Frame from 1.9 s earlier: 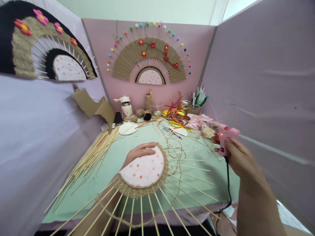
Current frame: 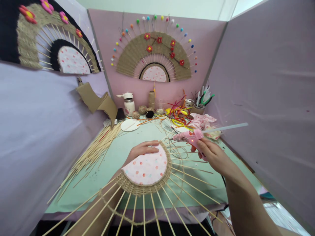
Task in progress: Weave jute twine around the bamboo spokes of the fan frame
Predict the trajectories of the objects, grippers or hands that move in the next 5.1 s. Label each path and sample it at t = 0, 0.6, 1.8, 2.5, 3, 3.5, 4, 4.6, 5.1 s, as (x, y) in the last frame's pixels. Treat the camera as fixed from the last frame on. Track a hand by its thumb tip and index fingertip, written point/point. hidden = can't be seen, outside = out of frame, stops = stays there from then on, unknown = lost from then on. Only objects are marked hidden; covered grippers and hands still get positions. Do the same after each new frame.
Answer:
bamboo-spoke fan frame with dotted center: (147, 173) (147, 173) (143, 169) (138, 171) stops
pink hot glue gun: (195, 140) (195, 140) hidden (220, 160) stops
left hand: (151, 162)/(158, 151) (151, 160)/(158, 151) (147, 158)/(155, 146) (141, 160)/(151, 147) (144, 161)/(153, 149) (144, 161)/(153, 149) (143, 160)/(153, 148) (140, 161)/(152, 149) (144, 161)/(153, 151)

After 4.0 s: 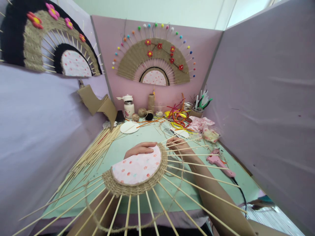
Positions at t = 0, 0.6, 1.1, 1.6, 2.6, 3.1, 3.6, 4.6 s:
bamboo-spoke fan frame with dotted center: (139, 174) (137, 172) (138, 174) (129, 158) (123, 141) stops
pink hot glue gun: (219, 163) (219, 163) (219, 163) (219, 163) (220, 156) (205, 157) (182, 156) (182, 156)
loose jute twine strand: (182, 158) (182, 159) (183, 159) (174, 159) stops
left hand: (143, 163)/(153, 151) (140, 163)/(152, 152) (144, 164)/(154, 153) (138, 153)/(142, 143) (137, 142)/(135, 134) (136, 142)/(135, 134) (136, 143)/(135, 136) (136, 143)/(134, 134)
right hand: (166, 142)/(168, 144) (166, 143)/(166, 146) (166, 142)/(167, 144) (175, 149)/(173, 141) (217, 157)/(218, 158) (202, 161)/(191, 157) (178, 164)/(172, 155) (177, 163)/(174, 162)

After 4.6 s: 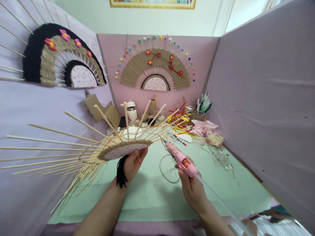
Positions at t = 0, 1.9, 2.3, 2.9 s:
bamboo-spoke fan frame with dotted center: (125, 148) (129, 161) (130, 166) (134, 178)
pink hot glue gun: (182, 161) (225, 166) (231, 171) (231, 171)
loose jute twine strand: (169, 166) (169, 166) (169, 166) (180, 165)
left hand: (138, 148)/(136, 139) (141, 156)/(142, 149) unknown
right hand: (179, 168)/(176, 167) (226, 166)/(229, 167) (183, 162)/(177, 148) (179, 154)/(178, 152)

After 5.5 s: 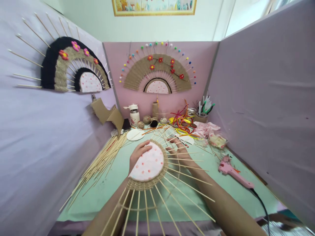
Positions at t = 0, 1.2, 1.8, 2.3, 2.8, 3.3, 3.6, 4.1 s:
bamboo-spoke fan frame with dotted center: (152, 168) (158, 167) (158, 170) stops
left hand: (152, 156)/(152, 147) (159, 139)/(159, 138) (157, 142)/(157, 137) (158, 142)/(160, 137) (158, 143)/(158, 137) stops
right hand: (167, 148)/(166, 142) (160, 154)/(157, 148) (170, 143)/(172, 140) (163, 135)/(162, 131) (162, 137)/(160, 135) (163, 137)/(163, 135) (164, 137)/(163, 138) (163, 139)/(162, 140)

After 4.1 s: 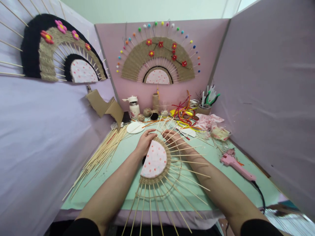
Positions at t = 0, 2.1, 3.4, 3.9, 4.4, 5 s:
left hand: (157, 134)/(156, 130) (156, 130)/(155, 128) (157, 132)/(154, 129) (156, 132)/(155, 127) (155, 127)/(155, 127) (158, 131)/(155, 128)

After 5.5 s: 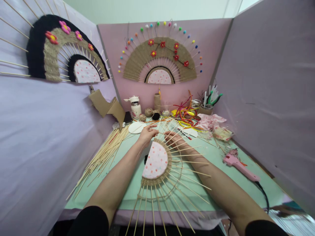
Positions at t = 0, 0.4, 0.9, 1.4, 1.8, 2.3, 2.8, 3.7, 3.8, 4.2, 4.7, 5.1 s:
bamboo-spoke fan frame with dotted center: (159, 165) (159, 165) (159, 165) (158, 165) (158, 165) (155, 163) (159, 166) (157, 157) (157, 157) (155, 158) (154, 158) (153, 159)
loose jute twine strand: (181, 159) (181, 159) (181, 158) (180, 158) (180, 158) (177, 154) (181, 155) (178, 148) (179, 148) (177, 148) (175, 148) (175, 146)
left hand: (159, 131)/(157, 126) (159, 131)/(156, 126) (156, 123)/(159, 130) (159, 128)/(158, 134) (161, 141)/(162, 135) (158, 139)/(158, 128) (163, 142)/(164, 133) (153, 133)/(148, 121) (153, 133)/(148, 121) (151, 134)/(150, 123) (150, 134)/(150, 123) (148, 134)/(150, 121)
right hand: (164, 137)/(165, 134) (164, 135)/(164, 134) (164, 135)/(164, 135) (165, 137)/(164, 135) (165, 136)/(165, 135) (172, 130)/(175, 129) (182, 122)/(183, 119) (174, 128)/(175, 128) (173, 130)/(175, 130) (171, 132)/(174, 135) (175, 128)/(175, 128) (177, 122)/(177, 119)

